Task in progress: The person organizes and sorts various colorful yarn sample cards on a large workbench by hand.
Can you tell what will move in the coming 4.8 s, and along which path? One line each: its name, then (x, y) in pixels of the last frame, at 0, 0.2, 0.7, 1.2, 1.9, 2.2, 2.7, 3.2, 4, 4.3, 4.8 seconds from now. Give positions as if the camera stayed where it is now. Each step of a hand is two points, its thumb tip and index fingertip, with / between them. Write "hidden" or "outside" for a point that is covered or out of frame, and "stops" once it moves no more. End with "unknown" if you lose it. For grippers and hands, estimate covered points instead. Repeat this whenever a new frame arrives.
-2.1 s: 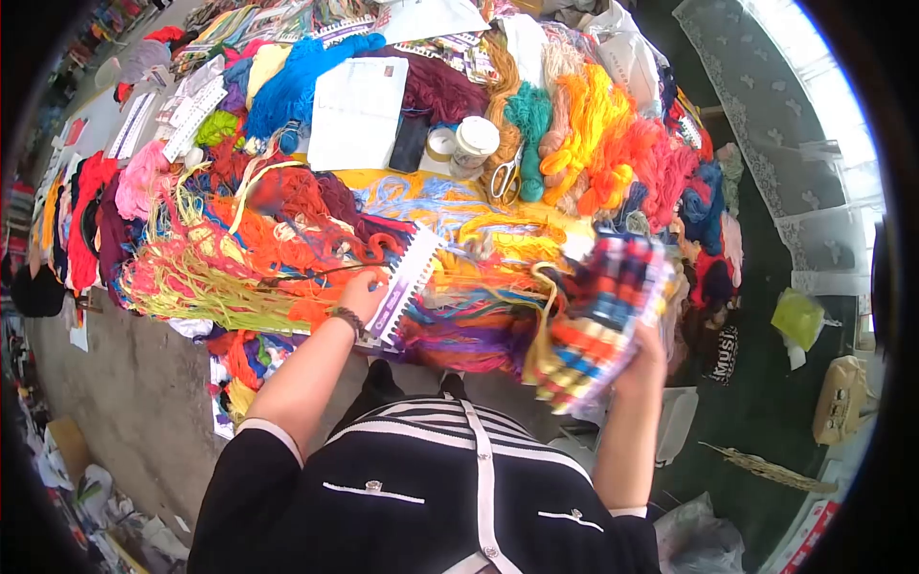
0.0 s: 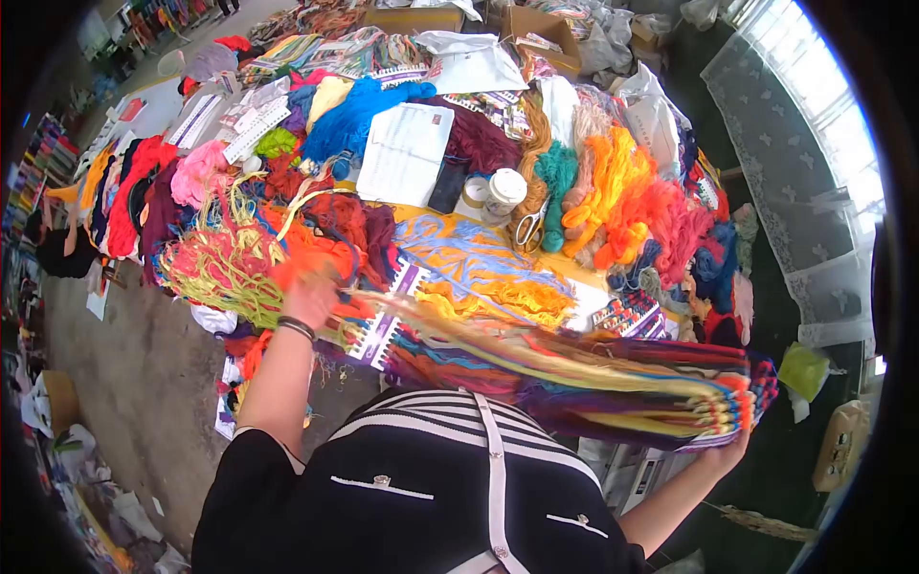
stack of yarn sample cards: (725, 397) (711, 392) (554, 329) (554, 336) (542, 337) (541, 336) (562, 344) (597, 372) (637, 379) (741, 445) (769, 431)
left hand: (303, 280)/(315, 280) (262, 266)/(277, 271) (515, 228)/(535, 219) (531, 234)/(561, 239) (513, 260)/(543, 266) (494, 272)/(556, 281) (523, 322)/(558, 332) (605, 280)/(609, 274) (624, 251)/(627, 250) (563, 249)/(555, 239) (450, 333)/(447, 334)
right hand: (748, 416)/(741, 397) (736, 408)/(729, 389) (582, 342)/(586, 315) (569, 341)/(571, 312) (564, 341)/(567, 309) (568, 336)/(568, 306) (591, 339)/(586, 318) (612, 373)/(612, 341) (664, 394)/(660, 359) (730, 460)/(732, 442) (782, 444)/(778, 430)

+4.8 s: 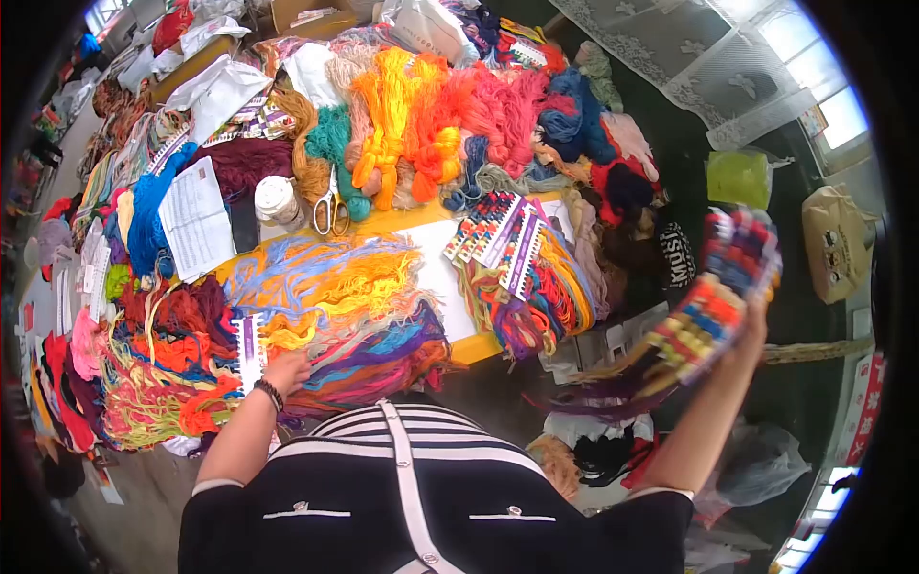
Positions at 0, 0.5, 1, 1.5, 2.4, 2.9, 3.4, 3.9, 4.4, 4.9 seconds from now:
stack of yarn sample cards: (718, 294) (515, 253) (524, 256) (569, 238) (486, 237) stops
bunch of purple-striped yarn sample cards: (250, 356) (250, 356) (250, 356) (250, 356) (250, 356) (242, 373) (170, 342) (618, 306) (233, 364) (209, 383)
left hand: (303, 360)/(305, 360) (288, 418)/(293, 420) (303, 414)/(306, 413) (305, 427)/(307, 426) (245, 378)/(235, 375) (221, 381)/(223, 384) (258, 404)/(259, 398) (160, 374)/(170, 367) (119, 349)/(133, 303) (126, 326)/(155, 293)
right hand: (749, 297)/(735, 279) (529, 244)/(530, 239) (537, 245)/(535, 243) (584, 224)/(574, 222) (381, 342)/(379, 332) (234, 356)/(238, 355) (183, 369)/(187, 369) (658, 293)/(660, 282) (224, 363)/(219, 345) (192, 375)/(186, 359)

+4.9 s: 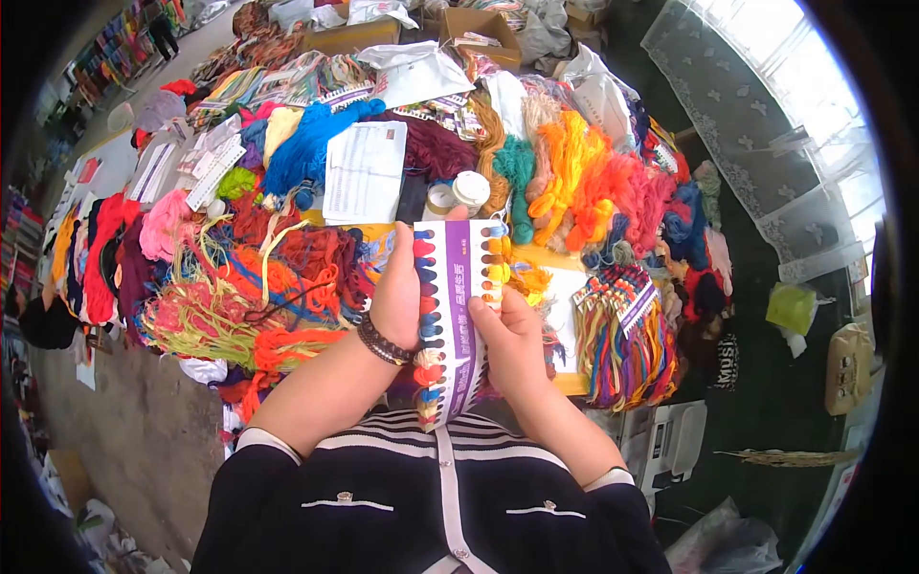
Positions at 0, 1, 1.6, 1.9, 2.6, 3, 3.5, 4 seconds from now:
bunch of purple-striped yarn sample cards: (457, 319) (497, 312) (412, 328) (417, 338) (724, 332) (661, 320) (467, 304) (469, 313)
purple-striped yarn sample card: (364, 324) (364, 324) (371, 323) (398, 341) (701, 334) (641, 321) (430, 304) (428, 312)
left hand: (408, 221)/(467, 213) (434, 346)/(432, 326) (368, 319)/(369, 315) (349, 327)/(351, 322) (320, 324)/(322, 318) (222, 309)/(240, 307) (384, 222)/(414, 208) (404, 226)/(453, 234)
right hand: (474, 302)/(466, 286) (522, 293)/(519, 282) (419, 313)/(412, 309) (417, 325)/(416, 319) (742, 326)/(742, 316) (684, 317)/(683, 301) (479, 304)/(481, 275) (480, 310)/(479, 281)

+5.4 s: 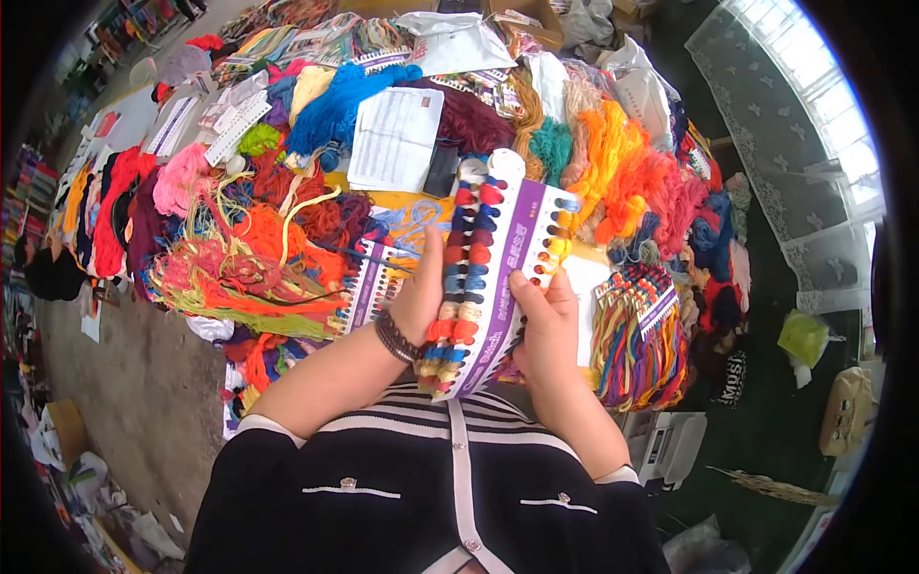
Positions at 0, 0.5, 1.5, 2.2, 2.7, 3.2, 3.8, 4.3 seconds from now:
bunch of purple-striped yarn sample cards: (503, 280) (526, 276) (515, 294) (431, 268) (705, 326) (633, 332) (539, 332) (546, 319)
purple-striped yarn sample card: (459, 273) (491, 265) (485, 289) hidden hidden hidden hidden hidden
purple-striped yarn sample card: (368, 287) (368, 287) (382, 293) (410, 275) hidden hidden hidden hidden
left hand: (428, 220)/(484, 236) (431, 266)/(492, 254) (366, 273)/(370, 268) (327, 281)/(333, 274) (385, 308)/(393, 284) (319, 246)/(326, 240) (485, 223)/(549, 226) (465, 244)/(543, 249)
right hand: (517, 276)/(520, 250) (550, 263)/(554, 244) (527, 291)/(532, 273) (427, 264)/(432, 247) (718, 339)/(732, 316) (648, 341)/(661, 320) (544, 346)/(556, 307) (556, 326)/(569, 288)

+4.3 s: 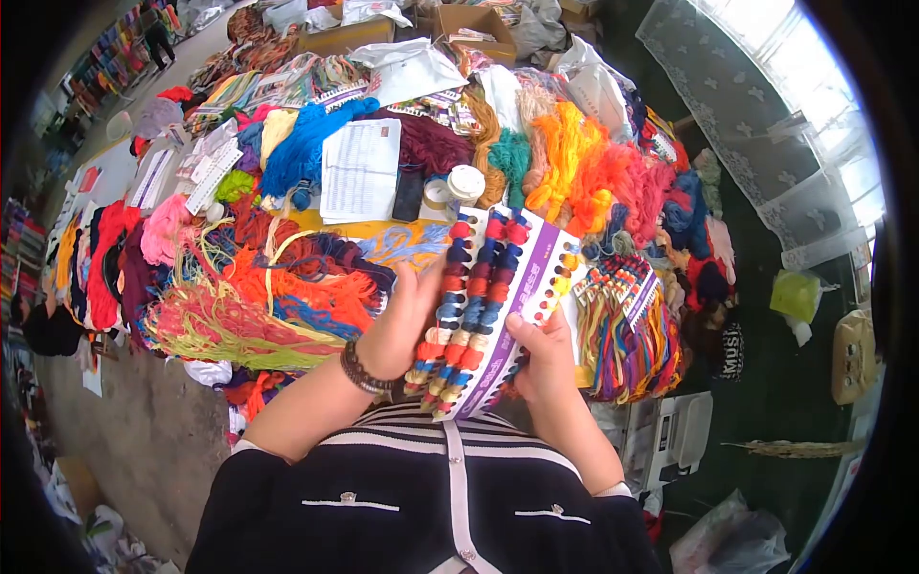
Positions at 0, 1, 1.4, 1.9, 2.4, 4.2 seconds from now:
bunch of purple-striped yarn sample cards: (495, 313) (534, 315) (562, 316) (535, 317) (397, 314) (615, 305)
purple-striped yarn sample card: (376, 329) (376, 329) (376, 329) (383, 329) (365, 305) hidden
left hand: (400, 252)/(483, 249) (369, 342)/(379, 318) (276, 321)/(277, 327) (382, 310)/(372, 311) (371, 321)/(369, 315) (183, 255)/(195, 240)
right hand: (509, 319)/(519, 282) (551, 315)/(561, 292) (584, 309)/(588, 298) (550, 310)/(553, 294) (403, 307)/(401, 301) (631, 313)/(635, 289)

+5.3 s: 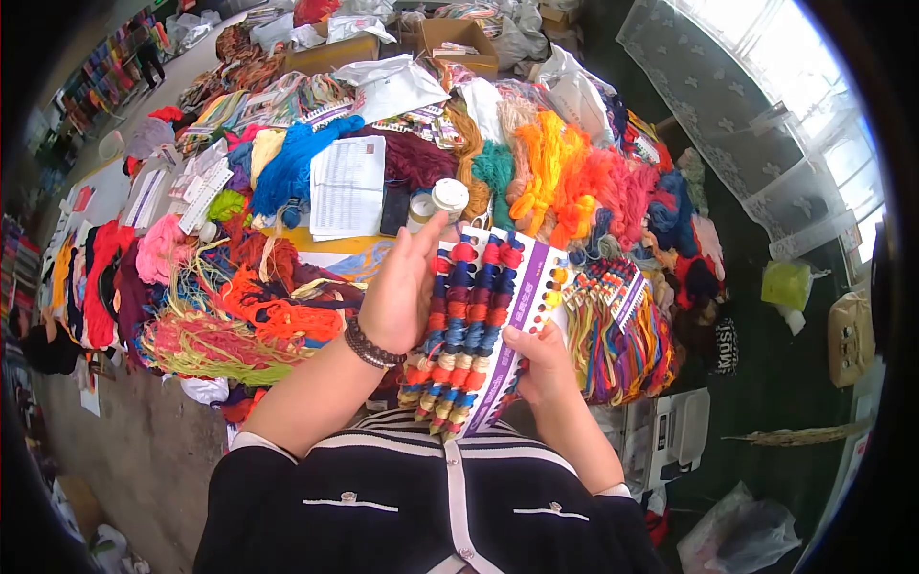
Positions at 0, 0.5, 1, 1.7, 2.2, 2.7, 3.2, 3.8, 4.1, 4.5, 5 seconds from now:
bunch of purple-striped yarn sample cards: (488, 330) (480, 328) (483, 330) (481, 333) (480, 335) (484, 339) (483, 325) (480, 335) (496, 342) (776, 416) (729, 336)
left hand: (412, 229)/(455, 219) (447, 251)/(473, 234) (434, 236)/(439, 232) (395, 230)/(404, 238) (427, 253)/(433, 241) (416, 246)/(418, 240) (398, 297)/(445, 270) (414, 316)/(464, 304) (471, 353)/(502, 349) (399, 340)/(412, 345) (387, 373)/(394, 376)

